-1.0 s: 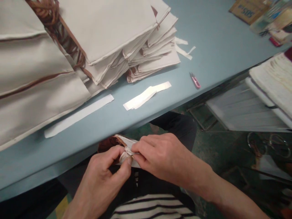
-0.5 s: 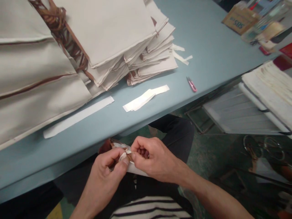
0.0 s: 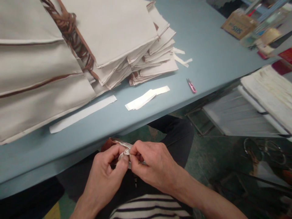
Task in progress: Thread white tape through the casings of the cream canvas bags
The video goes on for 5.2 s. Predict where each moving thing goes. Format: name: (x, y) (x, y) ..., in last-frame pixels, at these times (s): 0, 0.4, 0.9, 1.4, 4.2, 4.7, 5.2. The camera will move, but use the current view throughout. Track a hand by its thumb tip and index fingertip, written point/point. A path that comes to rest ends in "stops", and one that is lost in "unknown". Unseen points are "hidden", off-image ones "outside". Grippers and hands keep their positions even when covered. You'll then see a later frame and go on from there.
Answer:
cream canvas bag with brown trim: (120, 150) (120, 152) (123, 153) (126, 156) hidden (119, 164) (127, 170)
long white tape strip: (83, 114) (83, 114) (83, 114) (83, 114) (94, 108) (88, 121) (105, 131)
left hand: (127, 153)/(130, 166) (128, 153)/(130, 167) (133, 155)/(132, 169) (129, 147)/(133, 159) unknown
right hand: (133, 154)/(133, 161) (134, 156)/(134, 162) (133, 162)/(134, 160) (131, 160)/(135, 157) (107, 107)/(110, 109) (91, 119)/(108, 131) (114, 132)/(118, 144)

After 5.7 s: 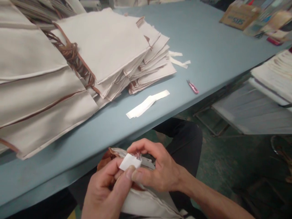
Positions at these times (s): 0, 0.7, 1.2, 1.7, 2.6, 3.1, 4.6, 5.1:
cream canvas bag with brown trim: (141, 198) (131, 179) (132, 178) (132, 177) (133, 174) (128, 157) (122, 155) (120, 156)
long white tape strip: (130, 162) (126, 152) (134, 149) (135, 150) (157, 180) (137, 164) (135, 160) (133, 157)
left hand: (135, 169)/(134, 175) (122, 153)/(127, 166) (110, 160)/(131, 155) (98, 157)/(115, 173) (124, 169)/(123, 185) (123, 159)/(123, 179) (120, 158)/(121, 173) (125, 162)/(126, 163)
right hand: (129, 173)/(129, 156) (132, 156)/(127, 154) (128, 149)/(130, 151) (133, 152)/(134, 158) (144, 175)/(152, 186) (129, 161)/(137, 172) (123, 156)/(134, 166) (124, 154)/(133, 164)

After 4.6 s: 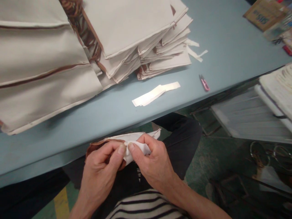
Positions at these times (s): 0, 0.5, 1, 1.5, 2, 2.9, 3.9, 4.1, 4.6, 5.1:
cream canvas bag with brown trim: (127, 143) (123, 143) (125, 143) (117, 149) (122, 150) (137, 186) (133, 198) (137, 191) (137, 179) (138, 180)
long white tape strip: (141, 149) (138, 146) (136, 150) (131, 157) (139, 161) (137, 169) outside (148, 208) (149, 199) (151, 194)
left hand: (125, 146)/(123, 161) (130, 150)/(130, 151) (122, 151)/(124, 153) (127, 156)/(134, 160) (125, 147)/(128, 155) (126, 153)/(122, 165) (119, 175)/(124, 186) (124, 169)/(129, 176) (127, 174)/(131, 171) (125, 161)/(132, 164)
right hand: (129, 144)/(139, 155) (129, 142)/(137, 153) (126, 147)/(136, 155) (130, 146)/(138, 157) (129, 136)/(135, 153) (137, 191)/(127, 139) (113, 186)/(138, 179) (121, 176)/(139, 171) (133, 165)/(143, 165) (136, 158)/(146, 161)

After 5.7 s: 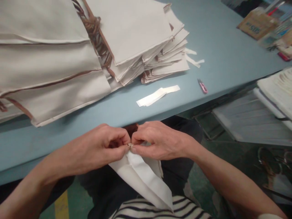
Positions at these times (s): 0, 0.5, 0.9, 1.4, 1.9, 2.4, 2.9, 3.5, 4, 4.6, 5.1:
cream canvas bag with brown trim: (139, 167) (140, 168) (141, 166) (145, 168) (138, 172) (125, 179) (136, 185) (137, 176) (149, 169) (154, 171) (156, 172)
long white tape strip: (150, 178) (152, 179) (151, 179) (148, 178) (148, 177) (142, 186) (135, 185) (150, 187) (156, 186) (150, 177) (146, 176)
left hand: (127, 149)/(121, 157) (125, 145)/(125, 154) (121, 149)/(131, 150) (113, 158)/(135, 149) (121, 160)/(130, 156) (121, 153)/(113, 178) unknown
right hand: (132, 150)/(144, 152) (136, 144)/(143, 149) (136, 149)/(139, 153) (132, 154)/(136, 155) (126, 152)/(138, 156) (134, 164)/(140, 170) (120, 171)/(134, 172) (136, 158)/(146, 164) (141, 161)/(153, 168) (135, 153)/(141, 158) (138, 149)/(152, 158)

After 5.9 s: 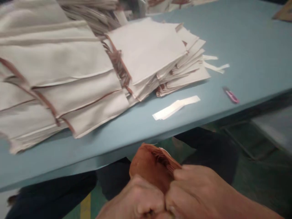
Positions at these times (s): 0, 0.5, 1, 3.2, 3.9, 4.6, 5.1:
cream canvas bag with brown trim: (153, 170) (135, 181) (110, 196) outside outside outside (177, 216)

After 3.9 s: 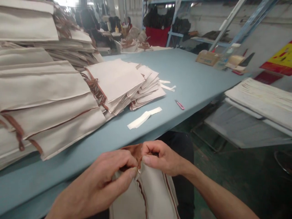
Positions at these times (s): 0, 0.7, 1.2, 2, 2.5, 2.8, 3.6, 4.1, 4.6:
cream canvas bag with brown trim: (144, 190) (143, 186) (138, 188) (131, 188) (132, 184) (132, 185) (129, 187) (124, 196) (126, 198)
left hand: (134, 164)/(129, 178) (134, 155)/(127, 174) (131, 154)/(125, 172) (126, 158)/(121, 170) (128, 161)/(125, 173) (129, 160)/(126, 170) (126, 165)/(121, 176) (123, 179)/(115, 198) (120, 173)/(119, 180)
right hand: (138, 162)/(149, 161) (134, 168)/(141, 165) (134, 160)/(136, 163) (133, 158)/(133, 162) (133, 158)/(135, 162) (134, 158)/(133, 162) (130, 157)/(134, 165) (130, 175)/(128, 180) (129, 166)/(128, 172)

